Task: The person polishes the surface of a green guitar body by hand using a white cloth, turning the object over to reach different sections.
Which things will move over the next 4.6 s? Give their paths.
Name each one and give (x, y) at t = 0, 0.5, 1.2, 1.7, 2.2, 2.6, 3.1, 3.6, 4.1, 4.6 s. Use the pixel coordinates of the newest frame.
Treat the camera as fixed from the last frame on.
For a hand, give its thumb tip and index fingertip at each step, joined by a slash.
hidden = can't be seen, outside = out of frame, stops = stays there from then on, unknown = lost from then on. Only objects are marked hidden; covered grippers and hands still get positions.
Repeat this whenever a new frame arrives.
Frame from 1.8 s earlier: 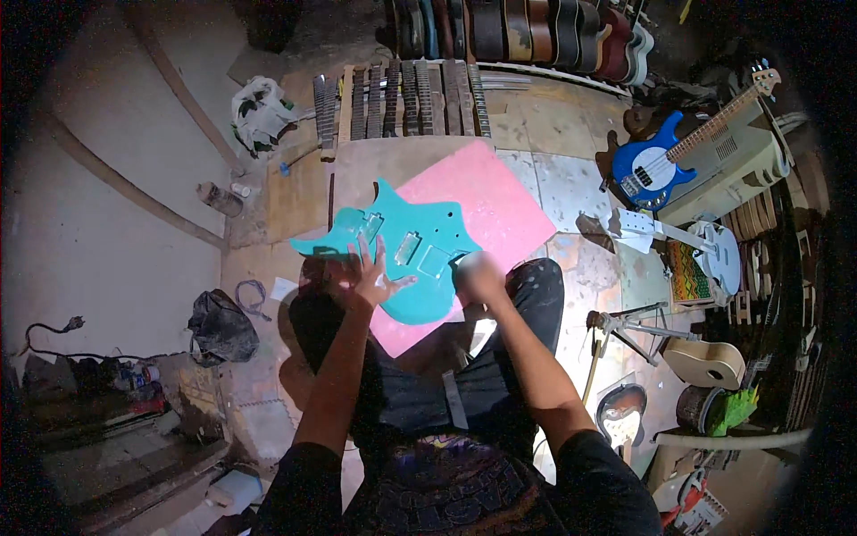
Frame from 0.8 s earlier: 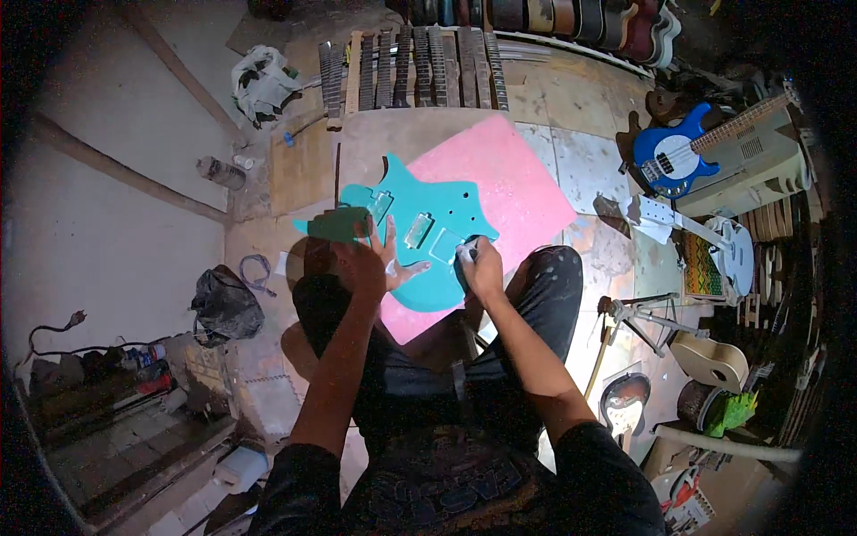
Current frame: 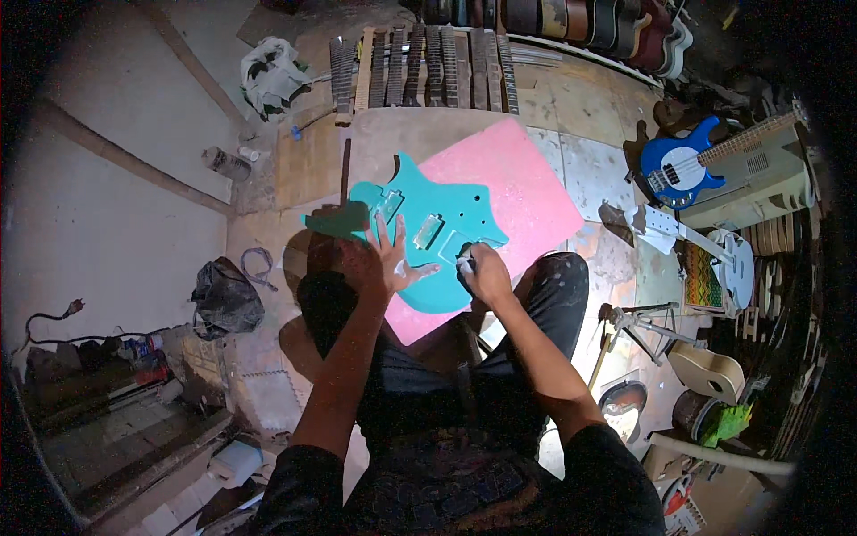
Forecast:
small white cloth: (466, 264) (456, 259) (450, 254) (466, 261) (451, 253) (461, 254) (455, 249) (462, 259) (455, 248) (461, 248)
right hand: (464, 264)/(471, 258) (455, 263)/(458, 256) (454, 261)/(458, 255) (461, 266)/(463, 261) (454, 258)/(455, 250) (459, 257)/(462, 252) stops

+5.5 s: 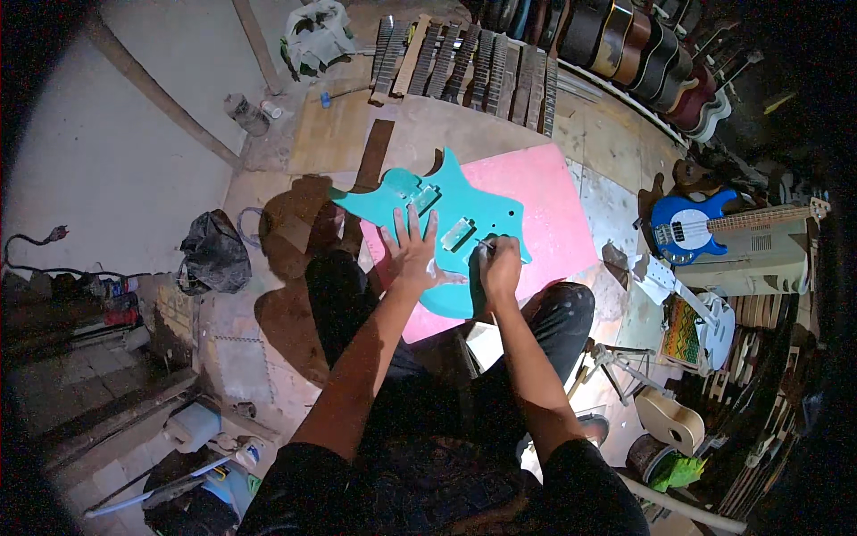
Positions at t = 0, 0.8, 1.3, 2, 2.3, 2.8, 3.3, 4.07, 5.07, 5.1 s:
small white cloth: (487, 249) (487, 248) (487, 247) (470, 262) (496, 250) (518, 280) (520, 276) (515, 274) (531, 281) (527, 278)
right hand: (484, 251)/(490, 248) (476, 252)/(490, 253) (479, 249)/(494, 250) (468, 256)/(480, 256) (494, 248)/(504, 255) (513, 273)/(518, 283) (514, 269)/(518, 281) (509, 269)/(509, 271) (538, 280)/(528, 288) (536, 278)/(525, 285)

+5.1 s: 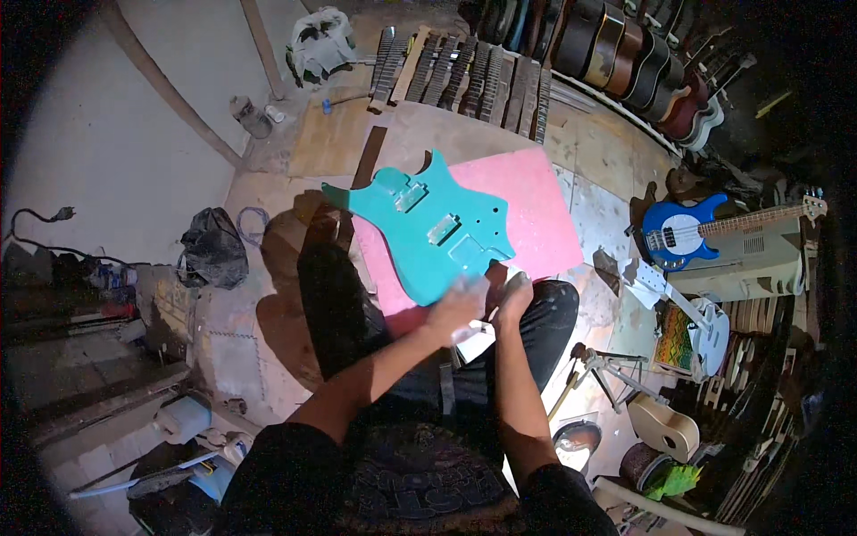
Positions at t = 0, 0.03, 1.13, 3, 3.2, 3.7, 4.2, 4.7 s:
turquoise guitar body: (439, 229) (434, 227) (396, 241) (432, 229) stops
small white cloth: (513, 276) (509, 273) (387, 249) hidden hidden hidden hidden hidden
white and brown sanding block: hidden hidden hidden (478, 304) (477, 309) (476, 305) (481, 292) (468, 286)
left hand: (476, 330)/(479, 294) (473, 328)/(479, 293) (395, 243)/(376, 247) (458, 303)/(452, 283) (459, 306)/(463, 292) (462, 306)/(465, 300) (474, 306)/(467, 294) (452, 276)/(446, 271)
right hand: (521, 274)/(510, 283) (518, 272)/(507, 280) (521, 304)/(532, 306) (472, 313)/(497, 293) (471, 319)/(497, 302) (469, 314)/(494, 298) (479, 306)/(490, 289) (458, 297)/(467, 272)

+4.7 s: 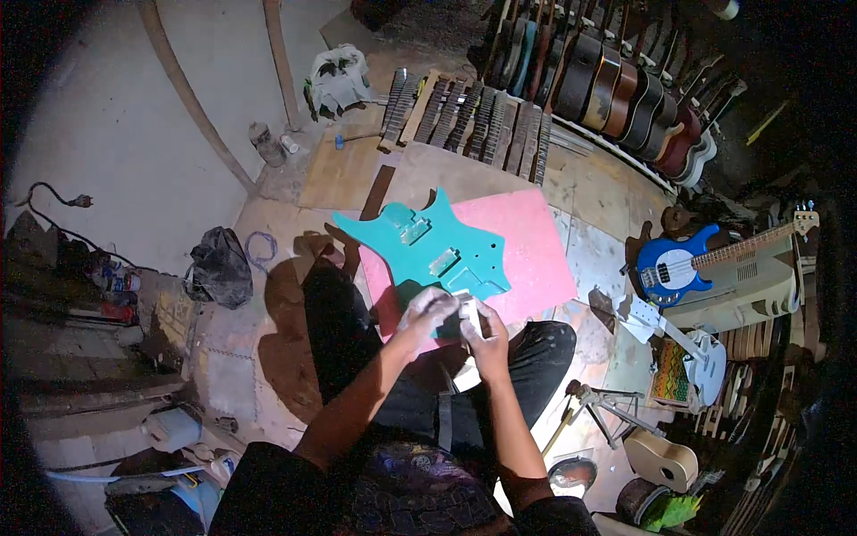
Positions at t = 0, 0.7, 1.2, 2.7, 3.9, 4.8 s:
turquoise guitar body: (441, 260) (429, 268) (458, 248) (459, 229) (443, 220) (431, 232)
white and brown sanding block: (470, 316) (500, 308) (528, 315) (511, 307) (494, 310) (482, 312)
left hand: (455, 306)/(450, 302) (346, 230)/(336, 226) (354, 203)/(350, 196) (426, 185)/(394, 179) (413, 161)/(407, 159) (368, 186)/(364, 181)
right hand: (460, 325)/(469, 304) (510, 299)/(507, 293) (550, 310)/(536, 298) (527, 297)/(514, 291) (514, 298)/(496, 296) (496, 301)/(502, 302)

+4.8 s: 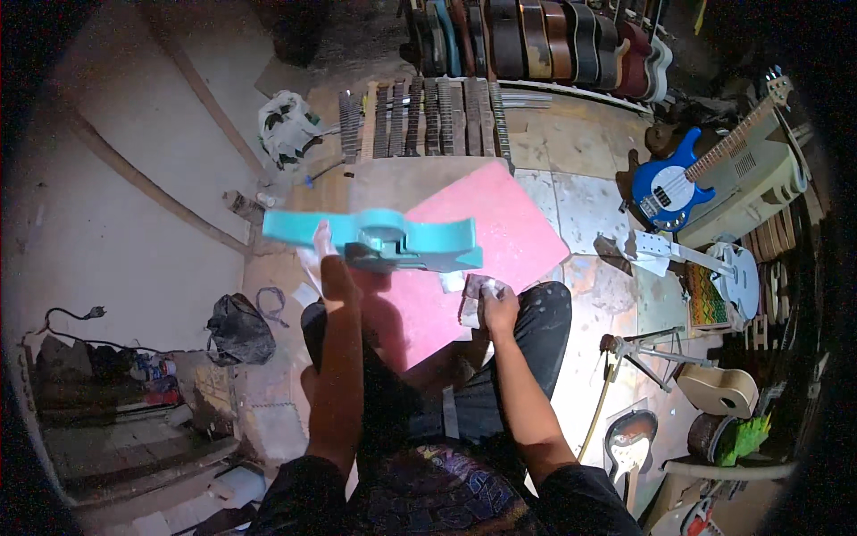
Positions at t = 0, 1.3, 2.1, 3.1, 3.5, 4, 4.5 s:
turquoise guitar body: (391, 244) (429, 257) (424, 254) (424, 254) (424, 254) (427, 256) (428, 238)
white and brown sanding block: (477, 300) (497, 283) (446, 329) (447, 339) (450, 319) (461, 314) (486, 307)
left hand: (315, 224)/(315, 220) (368, 286)/(378, 280) (441, 307)/(437, 290) (433, 333)/(440, 303) (424, 305)/(407, 272) (407, 316)/(382, 256) (454, 292)/(397, 265)
right hand: (487, 285)/(495, 284) (501, 284)/(517, 271) (460, 298)/(440, 299) (459, 314)/(430, 319) (443, 328)/(446, 313) (456, 327)/(460, 302) (482, 315)/(494, 294)

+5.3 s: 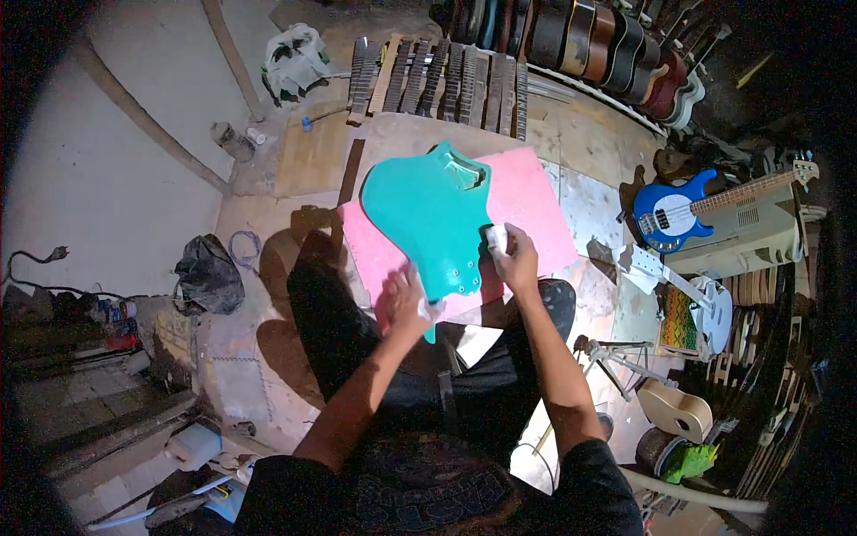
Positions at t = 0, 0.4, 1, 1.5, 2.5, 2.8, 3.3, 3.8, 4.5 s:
turquoise guitar body: (428, 214) (441, 215) (440, 214) (440, 215) (438, 216) (438, 215) (445, 204) stops
white and brown sanding block: (498, 240) (467, 276) (483, 250) (465, 281) (487, 247) (467, 277) (471, 246) (473, 250) (479, 237)
left hand: (439, 305)/(407, 262) (440, 299)/(444, 218) (439, 299)/(446, 220) unknown
right hand: (494, 247)/(505, 226) (470, 291)/(466, 271) (482, 267)/(485, 249) (466, 288)/(472, 278) (486, 272)/(485, 250) (473, 294)/(469, 272) (466, 264)/(466, 246) (468, 269)/(473, 246) (472, 262)/(475, 237)

